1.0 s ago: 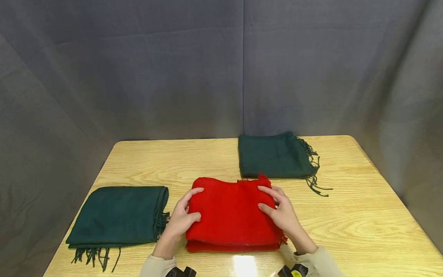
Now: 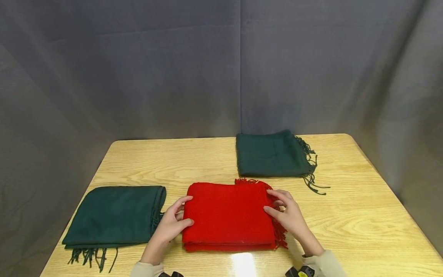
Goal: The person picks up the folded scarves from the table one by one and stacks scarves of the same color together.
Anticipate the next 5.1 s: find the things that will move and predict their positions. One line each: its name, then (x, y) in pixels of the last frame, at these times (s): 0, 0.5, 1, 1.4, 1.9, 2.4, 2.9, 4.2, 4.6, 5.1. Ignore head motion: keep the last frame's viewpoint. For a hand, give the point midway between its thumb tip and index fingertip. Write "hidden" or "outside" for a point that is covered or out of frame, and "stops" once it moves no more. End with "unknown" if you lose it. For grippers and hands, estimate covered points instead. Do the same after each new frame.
folded red scarf: (230, 214) (230, 214) (230, 214) (230, 214) (230, 214) (230, 213) (229, 213) (227, 207) (224, 201) (221, 193)
folded red scarf: (230, 248) (230, 248) (230, 248) (230, 248) (230, 247) (230, 248) (230, 247) (227, 243) (224, 236) (221, 228)
left hand: (196, 204) (188, 202) (188, 202) (191, 203) (197, 204) (201, 204) (203, 206) (199, 200) (197, 194) (193, 186)
right hand: (264, 196) (271, 194) (273, 198) (265, 200) (260, 199) (256, 200) (255, 202) (254, 196) (253, 191) (249, 181)

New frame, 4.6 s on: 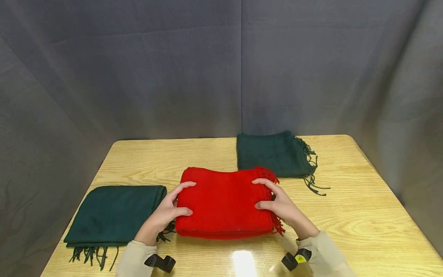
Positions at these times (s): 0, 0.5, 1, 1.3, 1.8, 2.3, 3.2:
folded red scarf: (224, 201) (221, 192) (218, 182) (215, 175) (214, 168) (211, 160) (205, 146)
folded red scarf: (224, 235) (221, 227) (218, 216) (215, 209) (212, 201) (209, 193) (204, 176)
left hand: (197, 194) (193, 185) (190, 176) (187, 170) (186, 162) (184, 155) (179, 140)
right hand: (253, 191) (249, 181) (247, 172) (244, 165) (242, 159) (239, 151) (232, 137)

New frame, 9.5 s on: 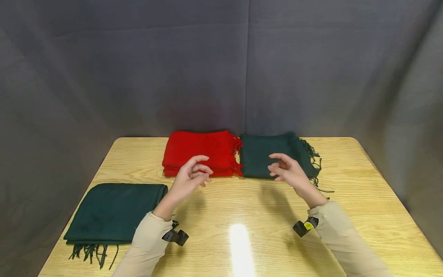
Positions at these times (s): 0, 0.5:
left hand: (210, 165) (228, 153)
right hand: (267, 160) (285, 155)

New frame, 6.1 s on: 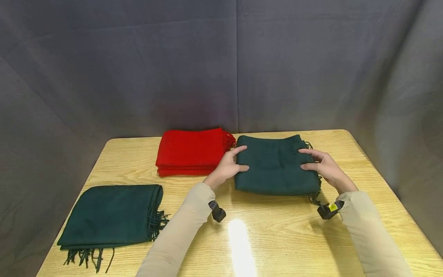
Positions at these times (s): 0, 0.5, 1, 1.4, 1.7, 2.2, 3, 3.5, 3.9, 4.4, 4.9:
folded dark green scarf: (275, 165) (274, 168) (275, 169) (277, 170) (277, 173) (275, 182) (267, 199) (259, 215) (250, 220) (248, 222) (247, 223)
left hand: (248, 155) (245, 159) (245, 160) (244, 163) (242, 166) (236, 172) (227, 190) (219, 205) (214, 208) (209, 211) (205, 212)
right hand: (296, 157) (296, 159) (298, 160) (300, 161) (300, 163) (302, 170) (296, 186) (288, 198) (279, 204) (275, 208) (278, 210)

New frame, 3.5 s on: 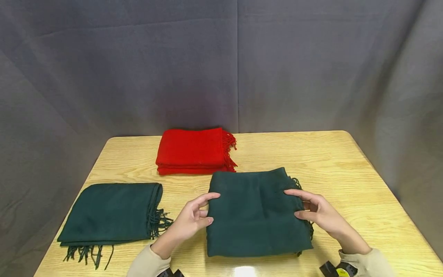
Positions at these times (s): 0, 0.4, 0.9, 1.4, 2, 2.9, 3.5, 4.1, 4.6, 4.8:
folded dark green scarf: (258, 214) (249, 219) stops
left hand: (219, 204) (214, 207) (208, 209) (204, 211) (190, 208) (151, 203) (125, 195) (107, 190) (97, 186) (96, 187)
right hand: (287, 198) (278, 204) (274, 208) (277, 210) (269, 200) (233, 196) (210, 195) (189, 192) (170, 195) (163, 195)

